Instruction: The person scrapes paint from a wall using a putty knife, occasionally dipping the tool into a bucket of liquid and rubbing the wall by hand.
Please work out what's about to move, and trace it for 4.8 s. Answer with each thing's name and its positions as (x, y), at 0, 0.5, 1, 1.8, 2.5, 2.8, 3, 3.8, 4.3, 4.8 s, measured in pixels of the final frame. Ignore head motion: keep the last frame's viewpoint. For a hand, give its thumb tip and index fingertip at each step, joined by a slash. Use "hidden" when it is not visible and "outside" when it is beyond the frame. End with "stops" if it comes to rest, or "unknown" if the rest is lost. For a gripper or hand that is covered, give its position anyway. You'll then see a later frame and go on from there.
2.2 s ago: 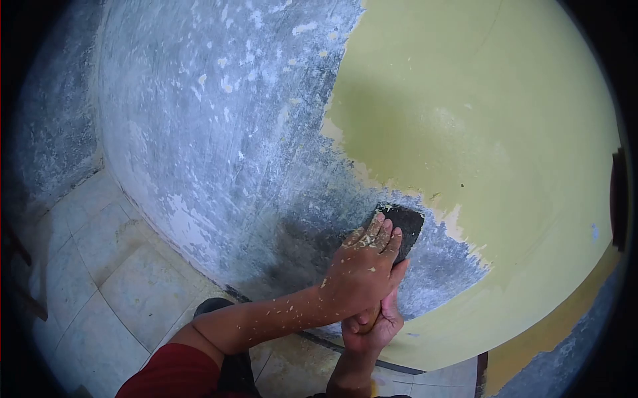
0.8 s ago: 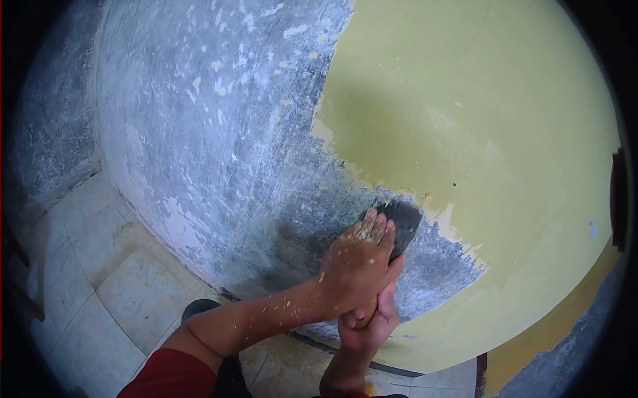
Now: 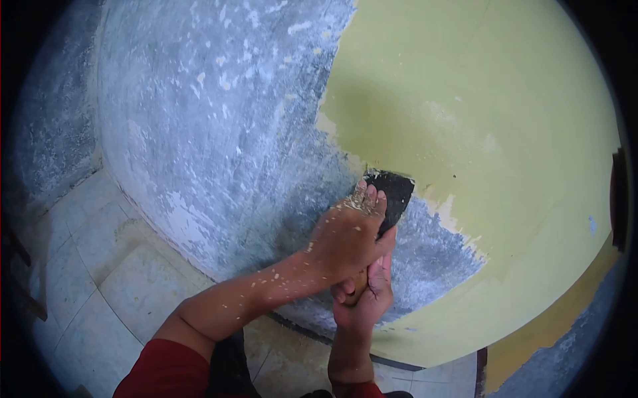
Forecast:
putty knife with wooden handle: (382, 221) (384, 219) (373, 238) (380, 228) (355, 280) (319, 308) (314, 305) (315, 207) (316, 202) (303, 206)
left hand: (391, 236)/(376, 202) (392, 229)/(379, 196) (383, 248)/(375, 212) (389, 235)/(379, 201) (344, 315)/(344, 300) (329, 313)/(334, 319) (322, 318)/(325, 316) (315, 214)/(311, 235) (311, 213)/(308, 232) (298, 218)/(287, 231)
right hand: (378, 261)/(383, 234) (384, 257)/(387, 229) (378, 270)/(376, 244) (384, 261)/(385, 235) (358, 304)/(354, 290) (332, 339)/(342, 319) (403, 356)/(393, 342) (329, 238)/(324, 202) (313, 219)/(324, 186) (303, 222)/(319, 190)

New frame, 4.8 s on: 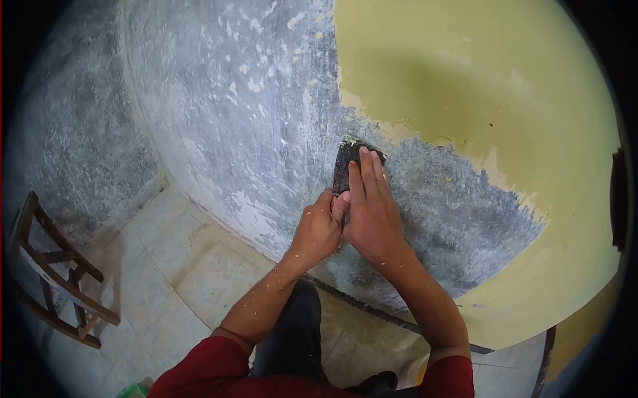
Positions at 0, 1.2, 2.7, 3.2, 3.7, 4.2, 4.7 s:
putty knife with wooden handle: (345, 181) (356, 167) (353, 161) (356, 152) (338, 160) (340, 151) (341, 158)
left hand: (343, 194)/(336, 208) (356, 208)/(352, 190) (353, 198)/(352, 177) (356, 193)/(356, 164) (331, 196)/(335, 163) (339, 184)/(345, 142) (339, 185)/(346, 144)
right hand: (347, 197)/(357, 163) (358, 176)/(368, 141) (358, 171)/(367, 133) (363, 162)/(372, 124) (347, 170)/(351, 134) (353, 164)/(355, 124) (353, 173)/(354, 136)

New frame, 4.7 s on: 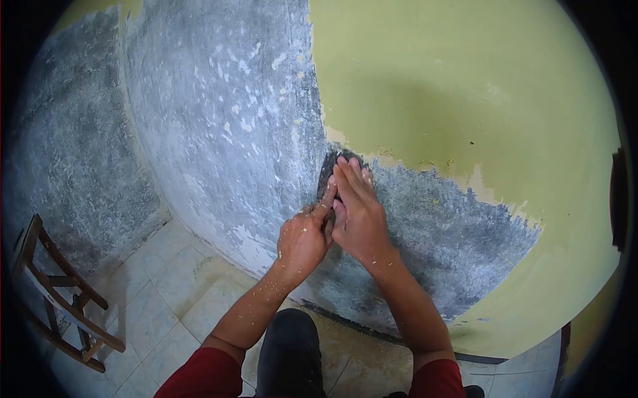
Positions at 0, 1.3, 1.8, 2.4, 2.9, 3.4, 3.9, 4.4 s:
putty knife with wooden handle: (329, 192) (325, 186) (327, 199) (323, 204) (318, 175) (318, 201) (332, 189) (372, 210)
left hand: (330, 217)/(333, 178) (329, 214)/(328, 177) (330, 219)/(332, 183) (328, 223)/(328, 186) (322, 201)/(324, 162) (320, 220)/(322, 186) (334, 209)/(334, 178) (379, 238)/(354, 193)
right hand: (341, 205)/(339, 170) (336, 194)/(332, 162) (340, 208)/(335, 177) (334, 210)/(328, 182) (333, 183)/(328, 152) (332, 205)/(327, 175) (344, 198)/(336, 173) (381, 301)/(392, 268)

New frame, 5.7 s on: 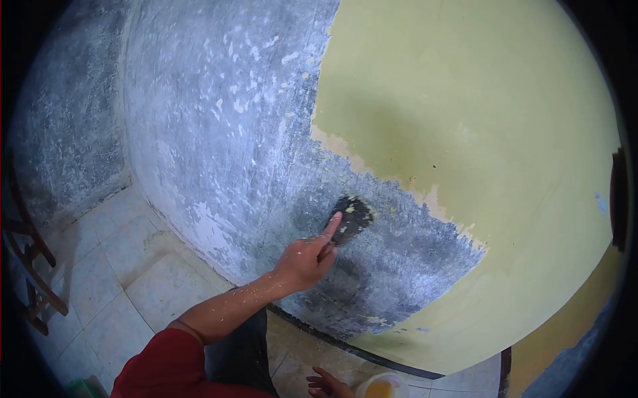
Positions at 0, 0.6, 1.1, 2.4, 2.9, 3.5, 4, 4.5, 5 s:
putty knife with wooden handle: (342, 229) (379, 232) (374, 259) (401, 226) (409, 217) (401, 225) (398, 237) (405, 223) (400, 227)
left hand: (333, 250)/(335, 210) (382, 255)/(367, 214) (371, 274)/(370, 236) (390, 245)/(391, 203) (399, 234)/(400, 192) (391, 240)/(392, 198) (388, 249)/(389, 208) (392, 235)/(396, 194) (388, 238)/(391, 197)
right hand: (311, 389)/(314, 367) (361, 335)/(366, 314) (381, 285)/(375, 269) (411, 243)/(405, 229) (412, 236)/(413, 221) (409, 245)/(411, 230) (414, 257)/(395, 247) (417, 242)/(415, 223) (413, 244)/(412, 227)

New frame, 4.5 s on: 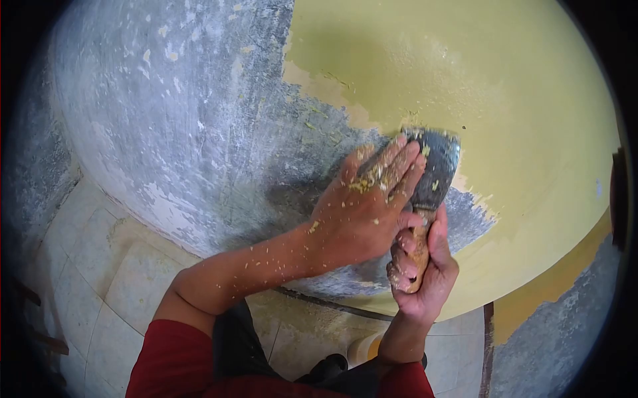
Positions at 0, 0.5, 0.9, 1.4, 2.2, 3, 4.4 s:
putty knife with wooden handle: (427, 202) (420, 208) (422, 209) (416, 211) (417, 198) (416, 199) (394, 217)
left hand: (413, 221)/(419, 165) (409, 225)/(411, 168) (412, 221)/(415, 162) (407, 222)/(410, 164) (408, 213)/(412, 149) (405, 211)/(411, 152) (383, 204)/(384, 159)
right hand: (442, 226)/(433, 197) (438, 230)/(430, 202) (440, 230)/(430, 197) (432, 232)/(423, 201) (431, 222)/(422, 190) (428, 218)/(421, 188) (406, 234)/(401, 199)

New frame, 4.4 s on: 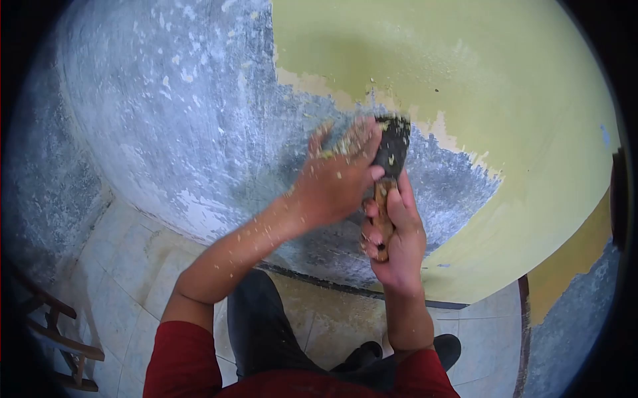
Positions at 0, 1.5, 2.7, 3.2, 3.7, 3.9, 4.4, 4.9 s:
putty knife with wooden handle: (387, 179) (395, 152) (374, 150) (362, 182) (400, 313) (372, 315) (408, 324) (413, 334)
left hand: (374, 169)/(369, 131) (389, 173)/(381, 111) (371, 175)/(355, 109) (354, 200)/(350, 146) (395, 142)/(368, 85) (418, 244)/(441, 215) (349, 281)/(361, 275) (359, 306)/(371, 300)
right hand: (396, 190)/(392, 164) (404, 168)/(408, 143) (378, 165)/(382, 139) (371, 197)/(366, 177) (391, 313)/(393, 309) (371, 326)/(372, 317) (408, 327)/(415, 333) (416, 339)/(420, 339)

